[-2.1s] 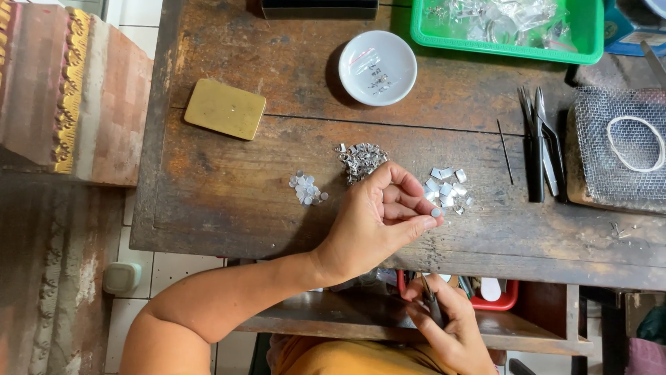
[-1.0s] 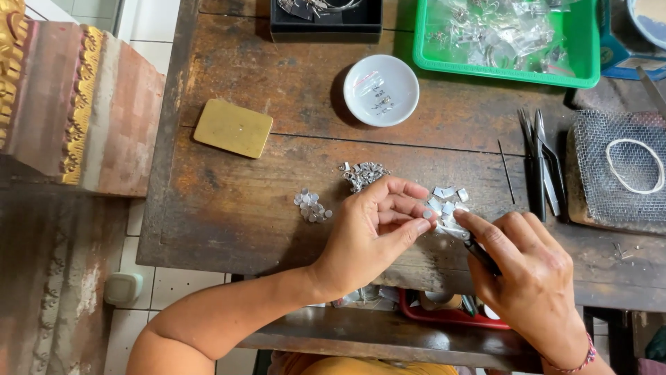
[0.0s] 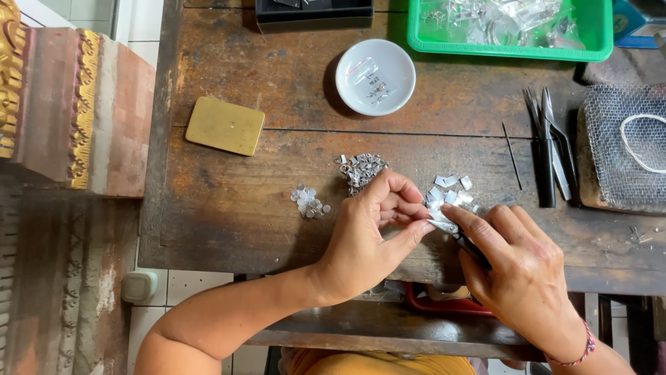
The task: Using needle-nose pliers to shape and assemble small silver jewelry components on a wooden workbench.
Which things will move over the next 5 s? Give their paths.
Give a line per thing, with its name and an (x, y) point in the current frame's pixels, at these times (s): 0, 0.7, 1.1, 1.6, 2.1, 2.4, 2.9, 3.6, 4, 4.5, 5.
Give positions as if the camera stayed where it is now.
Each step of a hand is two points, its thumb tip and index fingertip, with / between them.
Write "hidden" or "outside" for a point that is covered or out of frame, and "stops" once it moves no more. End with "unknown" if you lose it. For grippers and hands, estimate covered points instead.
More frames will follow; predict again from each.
black-handled pliers with short silver jaws: (464, 241) (465, 244) (466, 246) (491, 230) (490, 227) (488, 228) (485, 228) (483, 236) (483, 239) (486, 244) (484, 238)
small round silver disc: (430, 220) (430, 221) (431, 222) (428, 211) (425, 200) (426, 208) (426, 208) (432, 215) (434, 211) (438, 218) (423, 200)
left hand: (432, 227)/(415, 207) (431, 228)/(416, 210) (430, 227)/(418, 211) (426, 210)/(423, 208) (421, 211)/(428, 200) (430, 219)/(430, 208) (428, 219)/(424, 210) (429, 216)/(436, 209) (432, 216)/(435, 204) (431, 220)/(433, 218) (416, 206)/(412, 192)
right hand: (466, 239)/(447, 209) (473, 246)/(446, 213) (473, 249)/(446, 215) (494, 235)/(473, 197) (494, 235)/(472, 197) (491, 234)/(469, 197) (490, 234)/(467, 198) (486, 235)/(464, 204) stops

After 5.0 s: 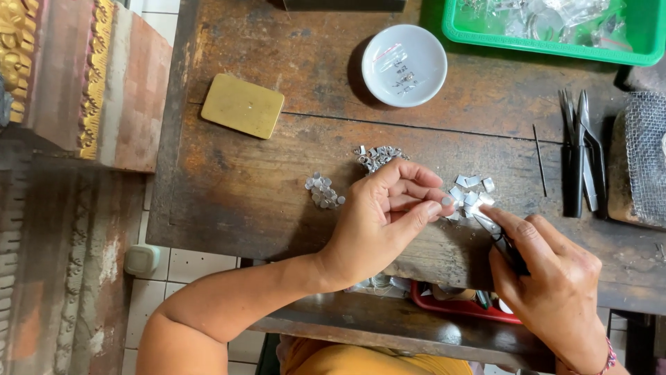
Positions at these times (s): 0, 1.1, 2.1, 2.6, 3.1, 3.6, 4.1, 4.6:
black-handled pliers with short silver jaws: (504, 245) (481, 249) (479, 253) (479, 254) (476, 254) (476, 255) (486, 260) (492, 278)
small round silver disc: (446, 201) (450, 221) (452, 225) (453, 225) (451, 227) (456, 226) (468, 238) (471, 254)
left hand: (438, 207)/(436, 192) (452, 227)/(439, 207) (454, 232)/(441, 211) (453, 232)/(443, 214) (452, 235)/(443, 213) (452, 231)/(448, 213) (467, 245)/(460, 225) (470, 262)/(463, 248)
right hand: (507, 239)/(486, 207) (481, 242)/(469, 211) (485, 253)/(464, 218) (483, 258)/(463, 222) (484, 254)/(463, 218) (483, 262)/(464, 220) (493, 260)/(477, 226) (491, 279)/(484, 241)

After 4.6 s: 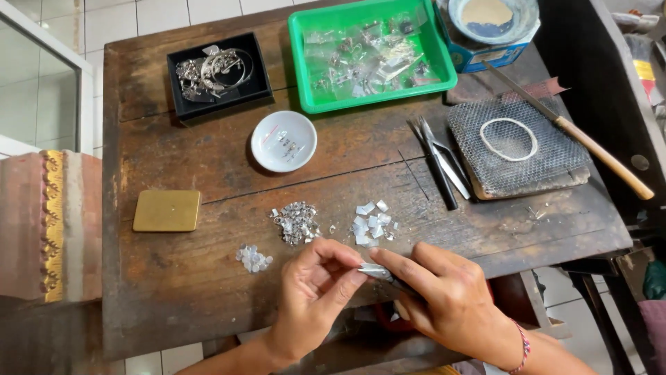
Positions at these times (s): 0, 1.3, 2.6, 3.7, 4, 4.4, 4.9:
black-handled pliers with short silver jaws: (396, 281) (403, 306) (402, 302) (399, 296) (401, 298) (402, 301) (404, 304)
small round silver disc: (361, 268) (373, 284) (370, 278) (367, 271) (368, 272) stops
left hand: (363, 275)/(354, 265) (374, 289)/(360, 260) (370, 282)/(351, 257) (366, 275)/(343, 251) (367, 276)/(344, 251) (368, 277)/(346, 256) (373, 283)/(359, 262)
right hand: (399, 283)/(377, 253) (399, 301)/(388, 271) (405, 313)/(385, 275) (399, 302)/(382, 265) (399, 306)/(383, 268) (406, 315)/(386, 272) (407, 316)/(387, 274)

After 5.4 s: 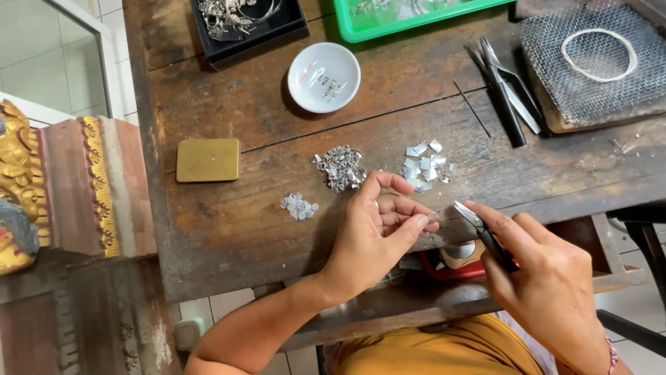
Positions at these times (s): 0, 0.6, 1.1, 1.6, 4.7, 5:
black-handled pliers with short silver jaws: (487, 235) (464, 246) (460, 245) (462, 245) (458, 156) (448, 188)
left hand: (424, 218)/(409, 197) (430, 226)/(409, 205) (425, 225)/(407, 204) (425, 223)/(408, 203) (332, 272)/(310, 250) (312, 279)/(315, 278)
right hand: (484, 245)/(468, 204) (470, 250)/(447, 215) (468, 246)/(444, 213) (466, 249)/(443, 214) (466, 162)/(433, 128) (453, 175)/(426, 158)

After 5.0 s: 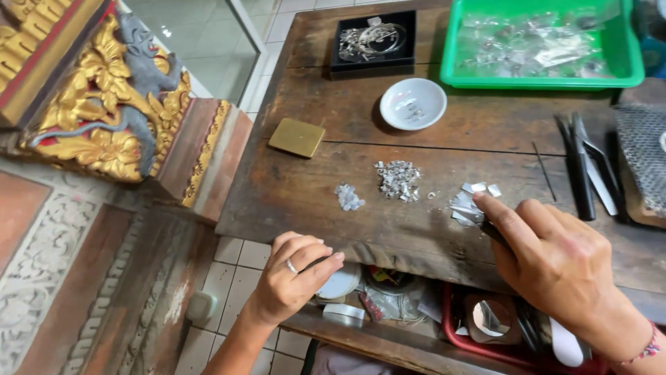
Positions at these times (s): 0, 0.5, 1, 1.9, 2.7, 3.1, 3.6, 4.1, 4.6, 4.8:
black-handled pliers with short silver jaws: (491, 229) (484, 211) (457, 310) (498, 258) (497, 254) (497, 252) (486, 256) (486, 260) (487, 258) (492, 259)
small round silver disc: hidden (451, 197) (444, 204) (432, 215) (431, 209) (433, 212) (448, 232) stops
left hand: (337, 260)/(340, 259) (451, 204)/(451, 195) (434, 220)/(432, 217) (437, 226)/(439, 208) (429, 220)/(424, 199) (427, 219)/(426, 203) (448, 239)/(436, 212) (448, 240)/(439, 214) (446, 237)/(438, 214) (443, 233)/(442, 228)
right hand: (500, 219)/(478, 194) (486, 201)/(477, 183) (452, 308)/(445, 277) (513, 259)/(486, 229) (513, 255)/(489, 224) (508, 258)/(487, 224) (499, 260)/(476, 223) (495, 264)/(472, 229) (497, 268)/(474, 226) (499, 266)/(476, 225)

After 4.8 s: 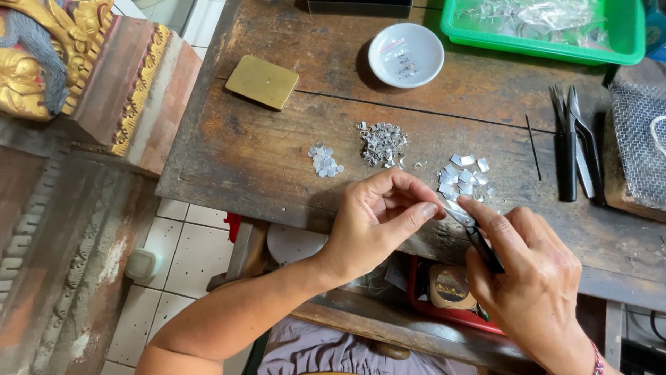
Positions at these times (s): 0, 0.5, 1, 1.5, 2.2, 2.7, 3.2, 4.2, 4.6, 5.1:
black-handled pliers with short silver jaws: (476, 235) (468, 236) (468, 239) (469, 242) (468, 240) (468, 240) (469, 242) (473, 244) (475, 245) (494, 232)
left hand: (437, 209)/(435, 203) (440, 216)/(425, 196) (440, 217)/(421, 195) (441, 218)/(420, 196) (437, 218)/(420, 189) (435, 216)/(419, 191) (437, 215)/(418, 191) (438, 218)/(420, 193) (437, 216)/(423, 194) (432, 208)/(413, 183)
right hand: (481, 242)/(465, 200) (476, 241)/(457, 204) (473, 250)/(457, 206) (475, 256)/(457, 210) (474, 253)/(458, 207) (477, 254)/(456, 208) (475, 255)/(456, 208) (480, 261)/(459, 215) (483, 265)/(460, 216) (499, 249)/(485, 199)

